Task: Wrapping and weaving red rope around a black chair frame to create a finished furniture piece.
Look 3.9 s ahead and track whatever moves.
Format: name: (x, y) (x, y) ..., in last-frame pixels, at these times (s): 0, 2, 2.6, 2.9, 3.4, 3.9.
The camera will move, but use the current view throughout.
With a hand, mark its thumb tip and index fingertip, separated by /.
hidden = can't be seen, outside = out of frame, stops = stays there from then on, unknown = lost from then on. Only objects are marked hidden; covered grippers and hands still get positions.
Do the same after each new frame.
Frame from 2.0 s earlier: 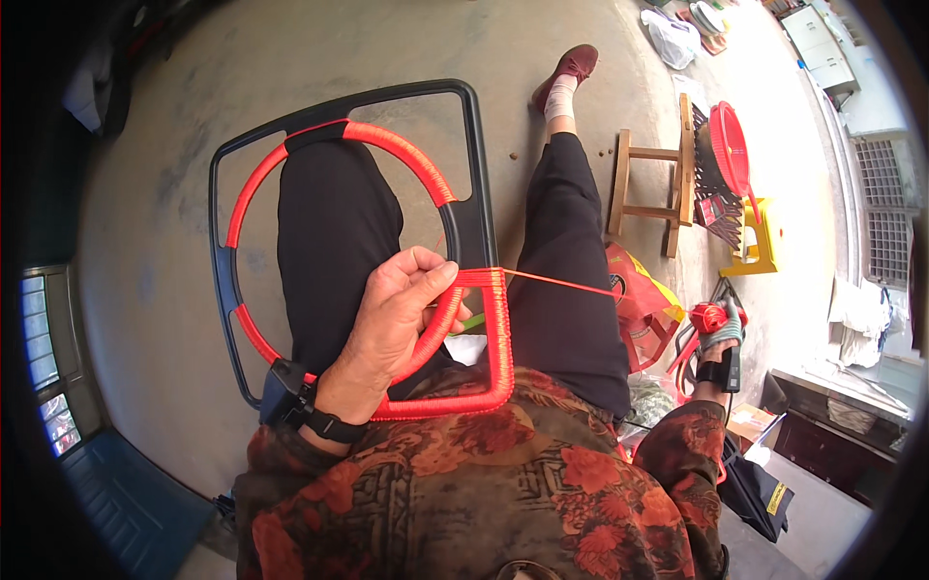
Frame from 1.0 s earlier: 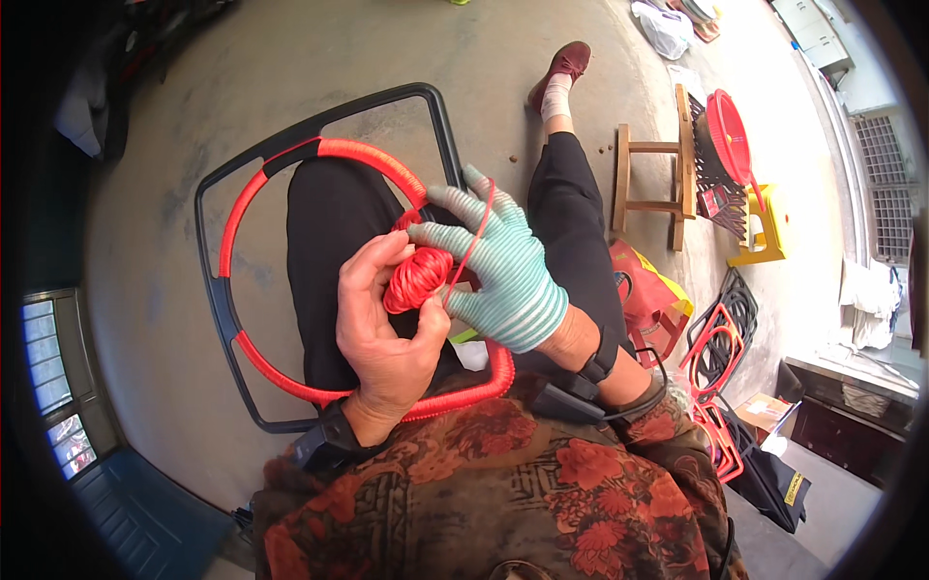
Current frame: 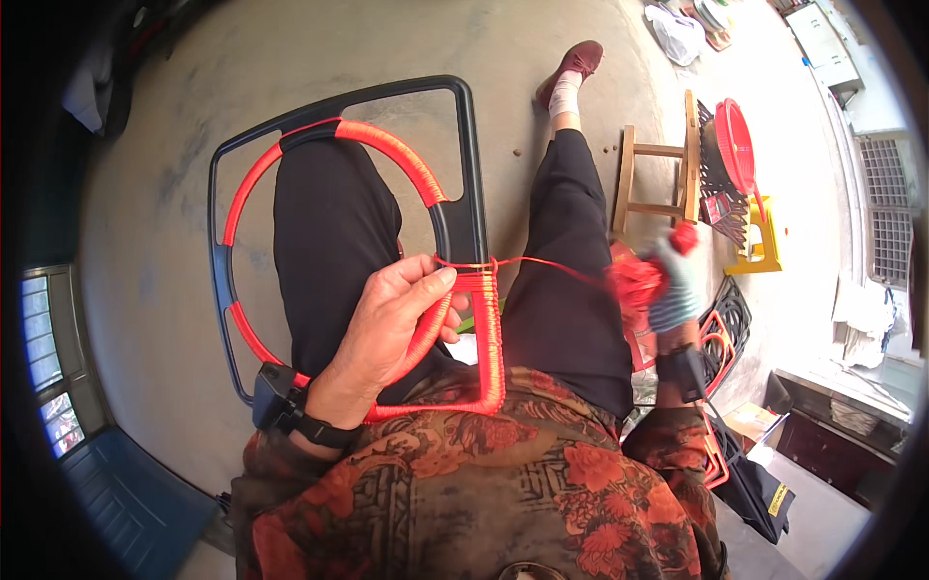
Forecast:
bundle of red rope: (646, 268) (521, 214) (667, 271) (522, 282) (563, 321) (544, 343)
left hand: (444, 268)/(454, 282) (441, 258)/(450, 259) (444, 263)/(447, 251) (442, 264)/(445, 246) (444, 266)/(440, 265) (425, 255)/(440, 250)
right hand: (662, 239)/(657, 234) (536, 233)/(528, 205) (702, 234)/(676, 209) (522, 243)/(501, 261) (549, 331)/(549, 312) (544, 345)/(531, 321)

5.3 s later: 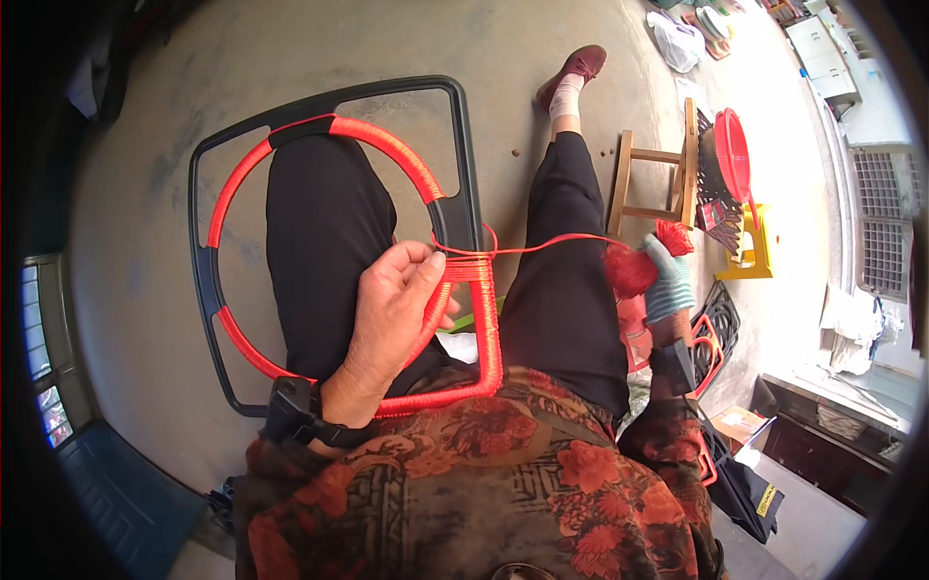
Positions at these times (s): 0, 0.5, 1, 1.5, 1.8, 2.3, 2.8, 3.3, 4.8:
bundle of red rope: (646, 258) (552, 276) (556, 264) (417, 191) (398, 204) (406, 212) (611, 229) (611, 271) (415, 263)
left hand: (440, 255)/(447, 262) (431, 242)/(440, 247) (445, 266)/(446, 274) (405, 241)/(409, 210) (428, 245)/(442, 230) (424, 241)/(453, 239) (448, 259)/(450, 235) (444, 257)/(442, 231) (428, 263)/(435, 247)
right hand: (643, 239)/(642, 226) (556, 248)/(537, 246) (570, 211)/(548, 230) (497, 227)/(492, 199) (488, 244)/(481, 196) (473, 261)/(467, 226) (672, 187)/(613, 159) (612, 275)/(588, 250) (450, 277)/(453, 221)

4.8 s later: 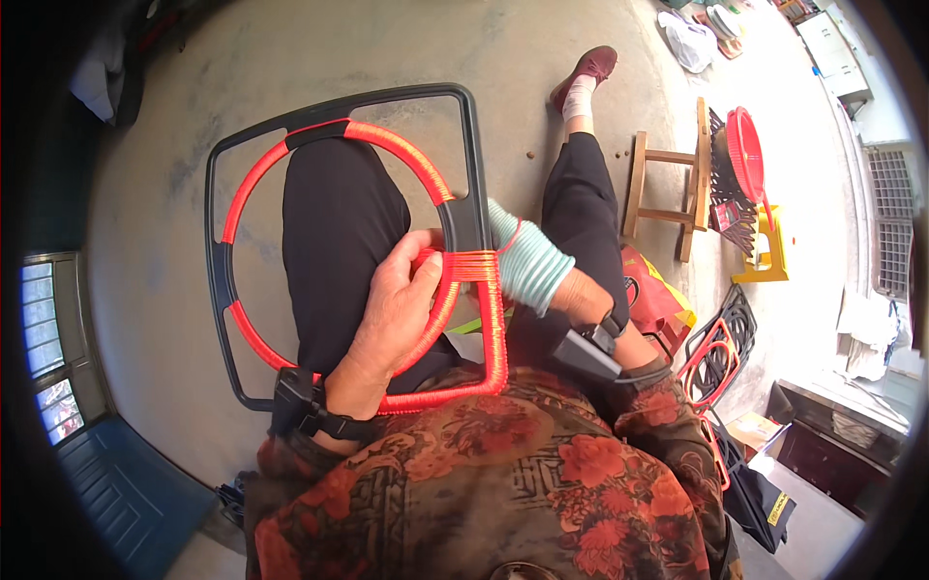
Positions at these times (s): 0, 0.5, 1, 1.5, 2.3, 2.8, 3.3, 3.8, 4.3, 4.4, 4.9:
black chair frame partly wrapped in red rope: (347, 252) (347, 245) (352, 245) (355, 245) (356, 247) (349, 247) (351, 246) (349, 244) (363, 240) (352, 244) (348, 242)
bundle of red rope: (428, 261) (495, 207) (660, 256) (537, 277) (600, 250) (439, 189) (452, 208) (667, 253) (550, 295) (542, 295) (741, 295)
left hand: (440, 261)/(447, 246) (452, 273)/(416, 227) (456, 251)/(465, 265) (445, 236)/(457, 241) (455, 250)/(463, 261) (427, 239)/(435, 216) (447, 239)/(459, 236) (456, 243)/(458, 230) (458, 255)/(455, 249) (457, 251)/(455, 249) (439, 244)/(440, 255)
right hand: (462, 275)/(466, 221) (488, 214)/(491, 175) (647, 262)/(657, 250) (527, 249)/(515, 246) (581, 225)/(597, 204) (513, 208)/(513, 196) (504, 236)/(504, 204) (685, 219)/(662, 200) (504, 301)/(513, 285) (503, 312)/(512, 288) (770, 278)/(749, 264)

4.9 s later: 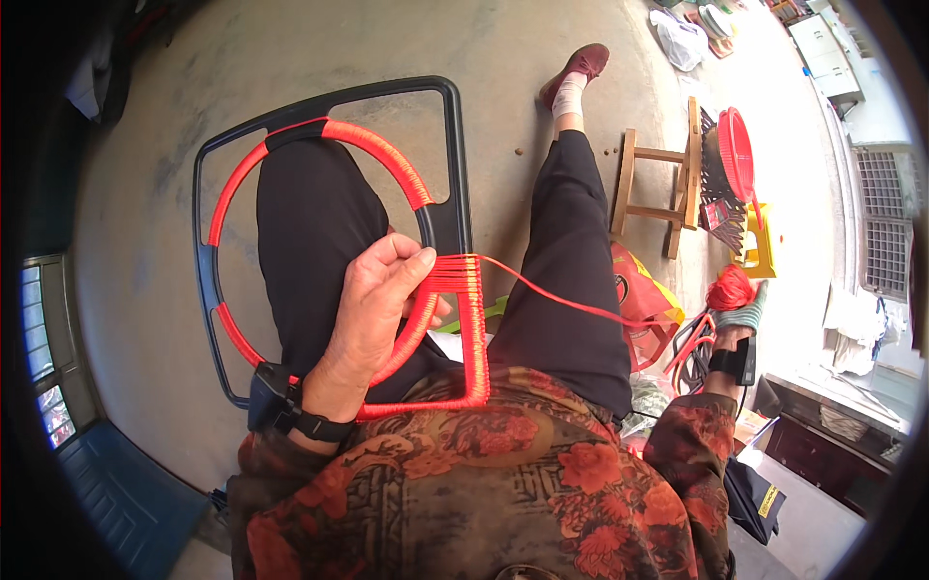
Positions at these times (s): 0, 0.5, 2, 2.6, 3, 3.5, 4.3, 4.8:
black chair frame partly wrapped in red rope: (330, 249) (331, 251) (334, 252) (336, 251) (340, 252) (342, 261) (346, 280) (348, 270)
bundle of red rope: (730, 291) (413, 259) (530, 281) (522, 262) (522, 283) (534, 289) (606, 241) (533, 296)
left hand: (424, 250)/(425, 261) (429, 256)/(441, 243) (422, 241)/(435, 244) (440, 250)/(448, 259) (444, 262)/(446, 278) (449, 273)/(449, 285) (443, 267)/(459, 278) (453, 273)/(461, 285)
right hand: (760, 275)/(738, 261) (458, 284)/(464, 215) (515, 262)/(496, 263) (492, 233)/(495, 238) (488, 265)/(492, 265) (522, 249)/(510, 253) (591, 221)/(601, 198) (501, 280)/(505, 277)

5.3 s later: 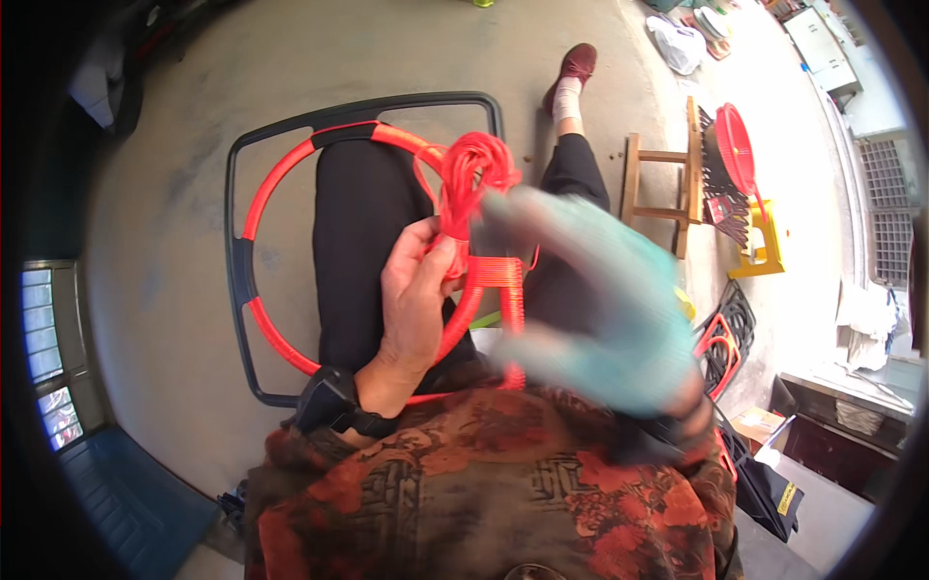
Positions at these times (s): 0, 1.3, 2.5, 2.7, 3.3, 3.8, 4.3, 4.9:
bundle of red rope: (469, 196) (437, 211) (549, 282) (552, 275) (755, 289) (453, 263) (563, 200) (726, 272)
left hand: (448, 236)/(464, 219) (461, 243)/(470, 235) (478, 258)/(476, 257) (481, 255)/(473, 249) (469, 247)/(473, 253) (465, 261)/(464, 238) (471, 257)/(448, 223) (474, 248)/(481, 258)
right hand: (506, 337)/(496, 213) (538, 249)/(534, 237) (547, 257)/(532, 254) (512, 288)/(523, 278) (783, 274)/(767, 266) (494, 271)/(506, 210) (553, 207)/(557, 167) (723, 244)/(725, 241)

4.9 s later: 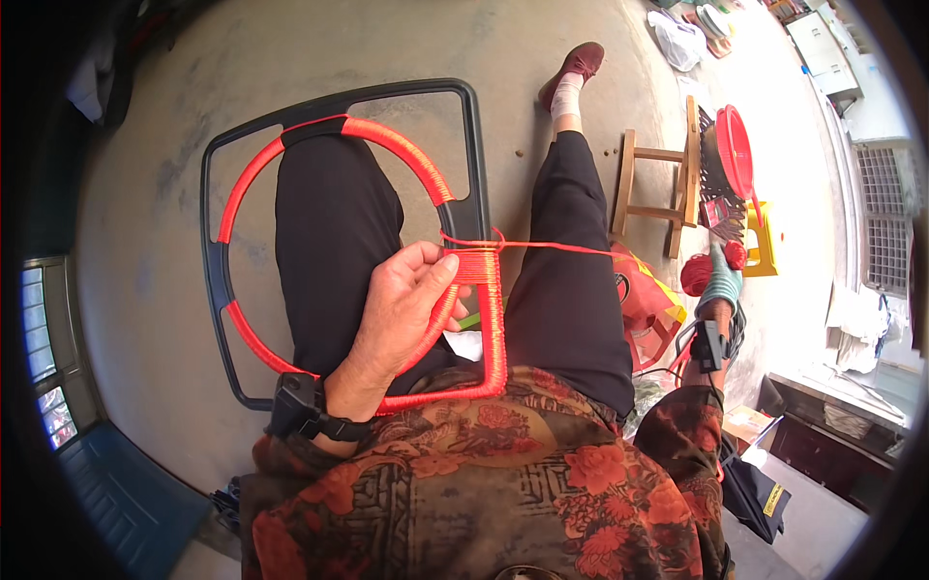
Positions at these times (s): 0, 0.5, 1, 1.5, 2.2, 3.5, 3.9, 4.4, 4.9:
bundle of red rope: (711, 267) (532, 270) (542, 255) (457, 207) (538, 197) (694, 276) (625, 270) (394, 230) (526, 259)
left hand: (447, 257)/(455, 266) (422, 235)/(438, 238) (436, 255)/(439, 264) (403, 235)/(405, 203) (425, 237)/(434, 227) (425, 243)/(428, 256) (427, 241)/(443, 241) (417, 236)/(388, 205) (438, 242)/(451, 260)
right hand: (708, 238)/(710, 235) (528, 235)/(508, 237) (543, 207)/(531, 226) (481, 249)/(455, 198) (593, 210)/(581, 188) (726, 251)/(709, 248) (612, 279)/(615, 245) (522, 192)/(555, 136) (526, 266)/(541, 251)

